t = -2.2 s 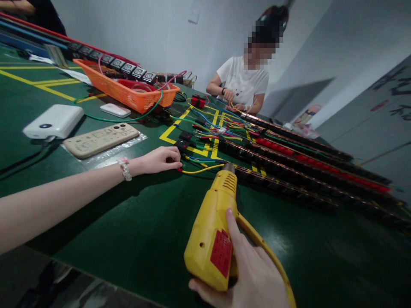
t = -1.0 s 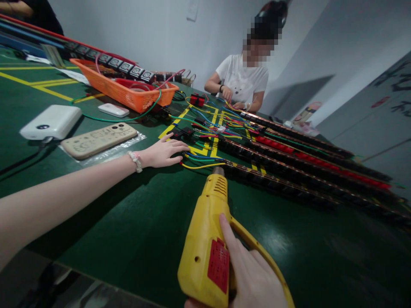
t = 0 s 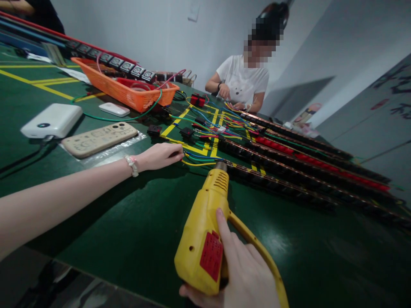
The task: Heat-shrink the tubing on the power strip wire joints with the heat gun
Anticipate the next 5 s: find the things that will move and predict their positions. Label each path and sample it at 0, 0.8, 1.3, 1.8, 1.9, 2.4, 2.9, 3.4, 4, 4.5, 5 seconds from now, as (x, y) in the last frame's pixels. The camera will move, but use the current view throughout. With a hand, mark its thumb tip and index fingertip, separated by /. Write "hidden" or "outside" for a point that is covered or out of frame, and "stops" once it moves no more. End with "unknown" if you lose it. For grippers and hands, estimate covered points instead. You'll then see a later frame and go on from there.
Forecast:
yellow heat gun: (205, 229) (169, 230) (151, 228) (155, 230) (163, 231) (188, 231) (208, 226) (206, 224) (176, 227) (147, 225) (158, 228)
left hand: (183, 156)/(177, 158) (184, 144)/(182, 157) unknown
right hand: (183, 287)/(224, 210) (188, 258)/(182, 211) (165, 267)/(165, 206) (173, 264)/(171, 206) (177, 261)/(179, 208) (183, 268)/(208, 211) (192, 271)/(227, 208) (190, 268)/(226, 207) (190, 247)/(192, 209) (172, 243)/(161, 205) (174, 253)/(173, 205)

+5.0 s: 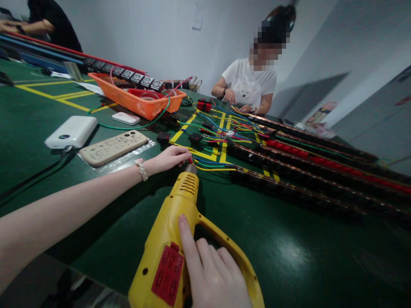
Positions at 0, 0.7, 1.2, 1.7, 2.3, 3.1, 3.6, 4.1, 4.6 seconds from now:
yellow heat gun: (171, 240) (214, 238) (221, 234) (201, 239) (175, 233) (167, 231) (162, 231) (177, 237) (212, 241)
right hand: (187, 267)/(185, 216) (197, 293)/(235, 221) (197, 283)/(241, 218) (194, 270)/(220, 221) (192, 257)/(189, 214) (132, 307)/(184, 208) outside/(180, 207) outside/(194, 214) (193, 307)/(233, 225)

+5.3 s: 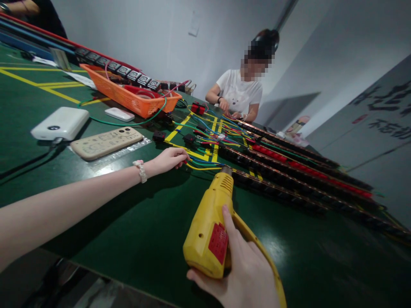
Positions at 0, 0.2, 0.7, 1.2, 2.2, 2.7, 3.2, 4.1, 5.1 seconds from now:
yellow heat gun: (212, 221) (205, 224) (176, 225) (162, 223) (213, 223) (213, 224) (212, 223) (191, 219) (158, 220)
right hand: (192, 268)/(230, 208) (184, 273)/(223, 208) (144, 296)/(196, 205) (127, 298)/(180, 201) (195, 264)/(233, 209) (195, 264)/(233, 209) (193, 266)/(233, 211) (166, 271)/(208, 203) (129, 278)/(175, 199)

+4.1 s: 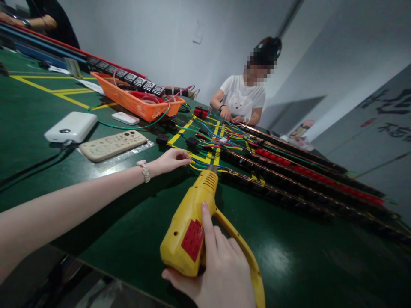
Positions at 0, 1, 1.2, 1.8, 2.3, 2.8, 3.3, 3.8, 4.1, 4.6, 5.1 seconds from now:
yellow heat gun: (191, 221) (159, 220) (163, 220) (187, 223) (206, 223) (200, 226) (172, 227) (181, 226) (196, 223) stops
right hand: (166, 272)/(209, 204) (130, 276)/(176, 200) (131, 287)/(181, 198) (163, 286)/(206, 205) (184, 270)/(223, 207) (177, 278)/(220, 209) (142, 302)/(191, 205) (154, 295)/(200, 204) (173, 280)/(214, 207) (174, 278)/(216, 208) (175, 274)/(215, 207)

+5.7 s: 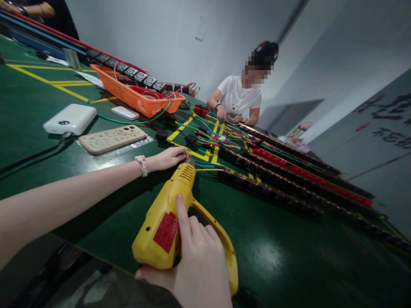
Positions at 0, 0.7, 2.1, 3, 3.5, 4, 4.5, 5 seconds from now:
yellow heat gun: (166, 214) (184, 215) (182, 213) (178, 212) (195, 212) (195, 212) (199, 208) (194, 207)
yellow, green and blue power strip wires: (205, 166) (195, 164) (197, 163) (205, 165) (198, 165) stops
right hand: (133, 279)/(184, 194) (160, 273)/(200, 199) (157, 261)/(199, 199) (149, 277)/(193, 197) (170, 266)/(211, 201) (169, 265)/(209, 200) (172, 252)/(214, 199) (165, 260)/(210, 195)

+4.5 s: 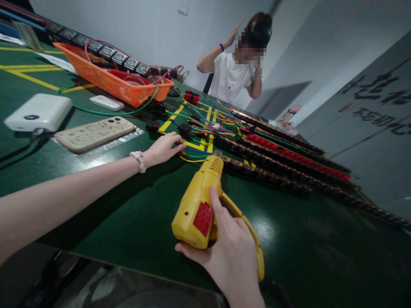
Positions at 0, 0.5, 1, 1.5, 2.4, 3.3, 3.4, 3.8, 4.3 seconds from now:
yellow heat gun: (200, 199) (195, 199) (163, 194) (167, 194) (198, 177) (198, 180) (196, 181) (192, 181) (184, 176)
yellow, green and blue power strip wires: (194, 155) (193, 154) (201, 155) (201, 155) (206, 147) (204, 146) stops
left hand: (185, 147)/(181, 148) (186, 143)/(182, 146) (184, 143)/(182, 144) (183, 144)/(182, 145) (184, 137)/(184, 138) (184, 135)/(187, 138) stops
right hand: (177, 244)/(215, 189) (171, 253)/(211, 185) (131, 256)/(180, 177) (139, 261)/(182, 178) (191, 224)/(205, 163) (205, 174)/(202, 154) (207, 174)/(204, 157) (206, 172)/(205, 167) (201, 168)/(200, 165)

